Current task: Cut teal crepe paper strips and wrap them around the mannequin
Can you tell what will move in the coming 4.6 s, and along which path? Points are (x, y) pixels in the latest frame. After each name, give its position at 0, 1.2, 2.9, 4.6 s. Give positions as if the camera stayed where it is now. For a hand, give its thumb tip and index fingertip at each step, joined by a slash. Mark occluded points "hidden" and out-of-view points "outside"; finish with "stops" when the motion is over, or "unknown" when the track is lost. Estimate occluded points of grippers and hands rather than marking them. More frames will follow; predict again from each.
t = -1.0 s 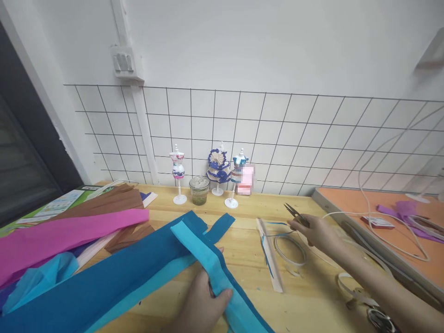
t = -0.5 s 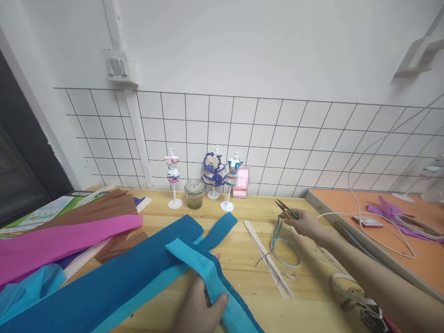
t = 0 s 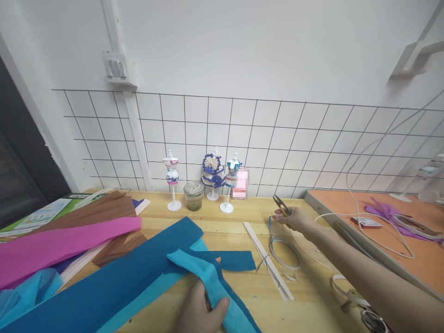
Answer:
thread snips: (283, 207) (283, 209) (261, 296) hidden
layered light and dark teal crepe paper strips: (213, 284) (213, 282) (211, 294) (209, 294)
left hand: (227, 297)/(218, 262) (229, 302)/(218, 262) (219, 279)/(213, 269) (218, 280)/(209, 259)
right hand: (275, 213)/(275, 214) (273, 215)/(273, 216) (242, 311)/(246, 312) unknown

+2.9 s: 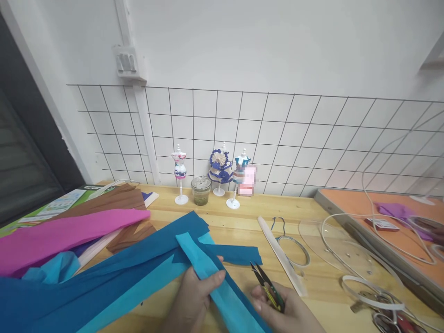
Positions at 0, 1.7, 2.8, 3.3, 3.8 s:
thread snips: (268, 290) hidden hidden (240, 301) (241, 292)
left hand: (227, 271)/(221, 261) (226, 272)/(217, 251) stops

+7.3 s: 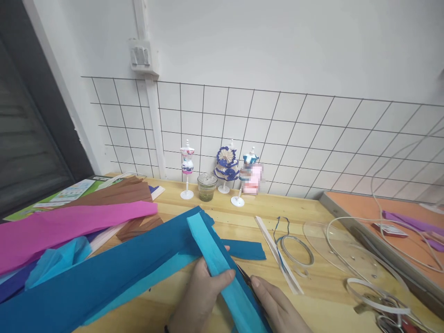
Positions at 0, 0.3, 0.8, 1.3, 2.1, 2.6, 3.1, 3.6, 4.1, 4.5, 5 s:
thread snips: (250, 285) (247, 280) (246, 281) (245, 280) (245, 280) (247, 285) (248, 284) (267, 286) (252, 285) (250, 282) (247, 278)
right hand: (253, 278)/(238, 277) (251, 273)/(237, 275) (251, 273)/(235, 278) (252, 272)/(233, 281) (247, 270)/(236, 291) (250, 279)/(238, 295) (255, 284)/(246, 300) (268, 271)/(258, 297) (258, 279)/(247, 299) unknown

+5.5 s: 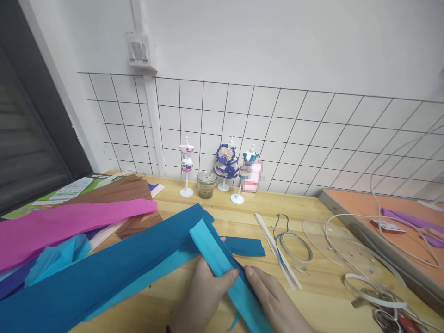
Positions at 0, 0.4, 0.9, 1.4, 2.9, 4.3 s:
thread snips: (243, 270) (243, 270) (242, 269) (244, 273) (249, 278) (250, 271)
left hand: (236, 267)/(222, 241) (236, 267)/(222, 241) (237, 269)/(224, 242) (228, 254)/(222, 241) (233, 258)/(222, 242) (229, 258)/(225, 247)
right hand: (244, 267)/(233, 274) (242, 264)/(238, 285) (242, 265)/(237, 284) (244, 268)/(241, 292) (255, 273)/(241, 279) (262, 279)/(255, 288)

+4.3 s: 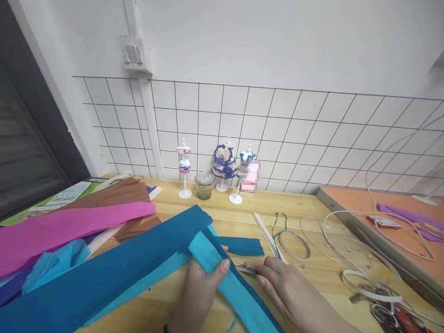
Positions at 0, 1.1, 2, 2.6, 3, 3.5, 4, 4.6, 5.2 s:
thread snips: (248, 271) (250, 278) (237, 271) (234, 267) (234, 267) (234, 267) (235, 268) (238, 280) (237, 271)
right hand: (260, 278)/(254, 288) (255, 273)/(243, 285) (238, 267)/(227, 271) (236, 266)/(223, 270) (236, 264)/(232, 283) (235, 261)/(231, 281) (236, 264)/(232, 282) (238, 267)/(233, 287) (239, 274)/(231, 279)

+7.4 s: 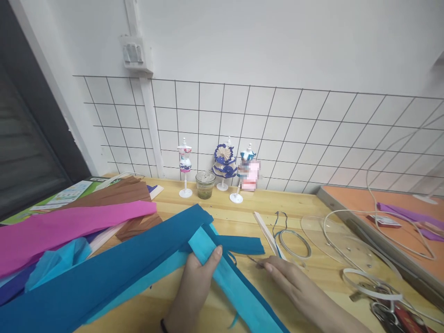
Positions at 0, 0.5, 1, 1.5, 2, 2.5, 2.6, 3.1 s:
thread snips: (258, 263) (253, 259) (262, 254) (249, 271) (240, 266) (238, 264) stops
layered light and dark teal crepe paper strips: (229, 278) (232, 281) (241, 287) (242, 287) (237, 285) stops
left hand: (222, 246)/(223, 250) (236, 260)/(236, 255) (237, 267)/(235, 254) (239, 267)/(234, 258) (238, 265)/(238, 253) (237, 261)/(237, 243) (234, 260)/(234, 241) (237, 261)/(234, 240)
right hand: (266, 266)/(257, 272) (240, 265)/(240, 271) (252, 252)/(248, 253) (258, 271)/(255, 287) (248, 266)/(241, 279) (244, 269)/(236, 269) (247, 270)/(239, 273) (244, 267)/(237, 269)

